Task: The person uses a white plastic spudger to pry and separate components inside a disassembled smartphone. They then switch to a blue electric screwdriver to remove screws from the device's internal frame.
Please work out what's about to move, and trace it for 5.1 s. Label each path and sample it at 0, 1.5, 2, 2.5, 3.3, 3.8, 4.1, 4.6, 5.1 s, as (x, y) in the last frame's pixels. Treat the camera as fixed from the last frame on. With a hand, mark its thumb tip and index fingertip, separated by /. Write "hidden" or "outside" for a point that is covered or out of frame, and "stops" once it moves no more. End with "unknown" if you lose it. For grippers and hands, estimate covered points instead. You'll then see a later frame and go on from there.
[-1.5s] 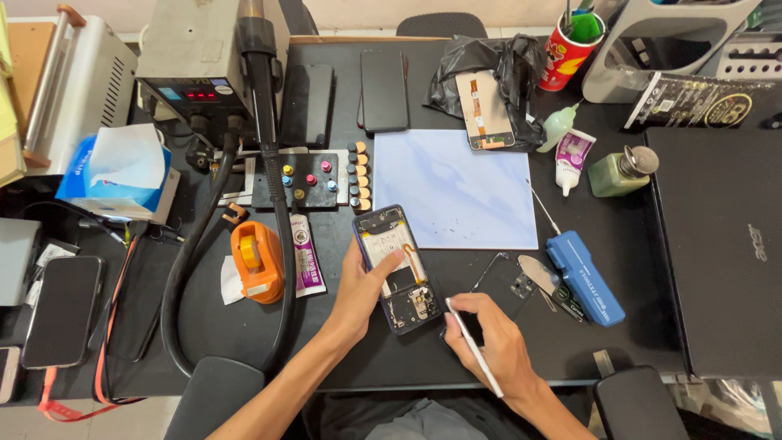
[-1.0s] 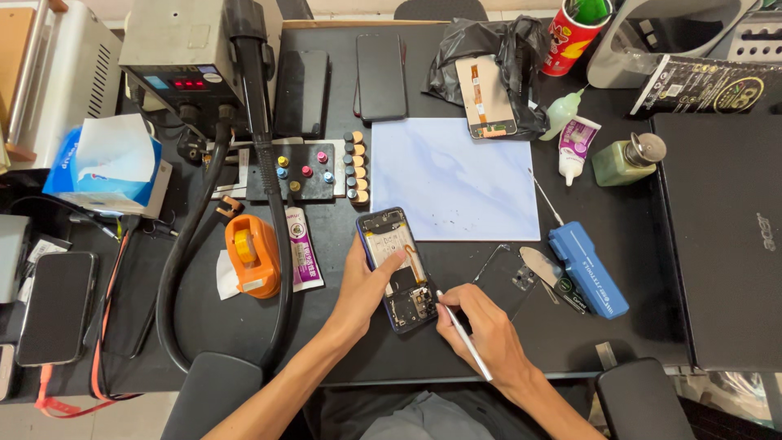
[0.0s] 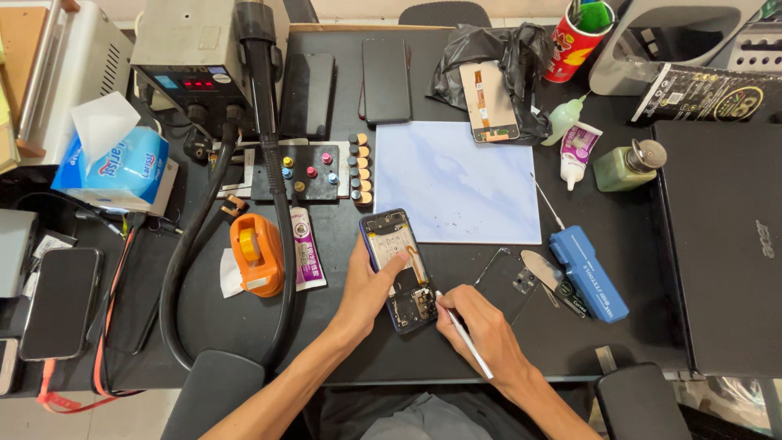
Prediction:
disassembled smartphone: (400, 271) (395, 271) (422, 310) (416, 338) (410, 295) (397, 275) (383, 268) (377, 273) (381, 276)
thin white spudger: (467, 337) (461, 333) (509, 318) (494, 319) (460, 287) (453, 279) stops
blue electric screwdriver: (588, 273) (588, 273) (588, 273) (588, 273) (588, 273) (576, 254) (577, 248) (502, 287) (499, 288)
left hand: (405, 254)/(398, 230) (400, 254)/(391, 229) (423, 289)/(416, 247) (423, 318)/(417, 265) (412, 279)/(412, 245) (412, 261)/(406, 232) (402, 259)/(395, 228) (397, 266)/(395, 231) (402, 270)/(401, 236)
right hand: (440, 312)/(446, 302) (433, 305)/(441, 297) (489, 286)/(497, 273) (475, 289)/(478, 271) (471, 296)/(453, 264) (544, 257)/(587, 224) (548, 249)/(587, 224) (489, 302)/(498, 263) (487, 302)/(493, 265)

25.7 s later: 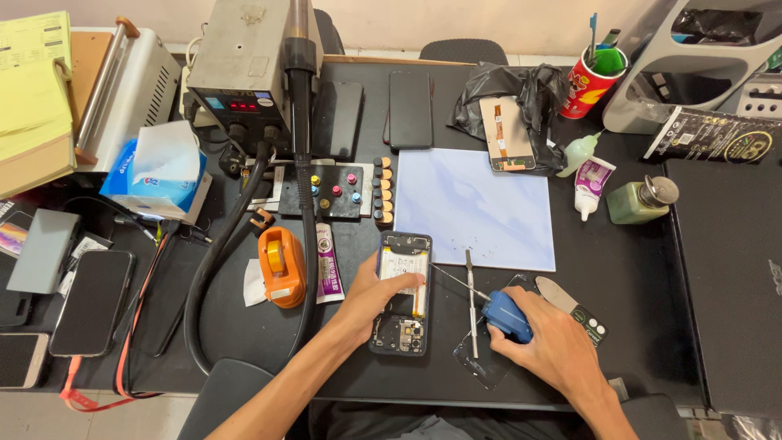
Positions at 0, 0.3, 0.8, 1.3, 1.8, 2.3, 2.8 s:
left hand: (420, 281)/(417, 260) (418, 278)/(414, 258) (418, 278)/(413, 257) (417, 276)/(412, 255) (419, 276)/(410, 254) stops

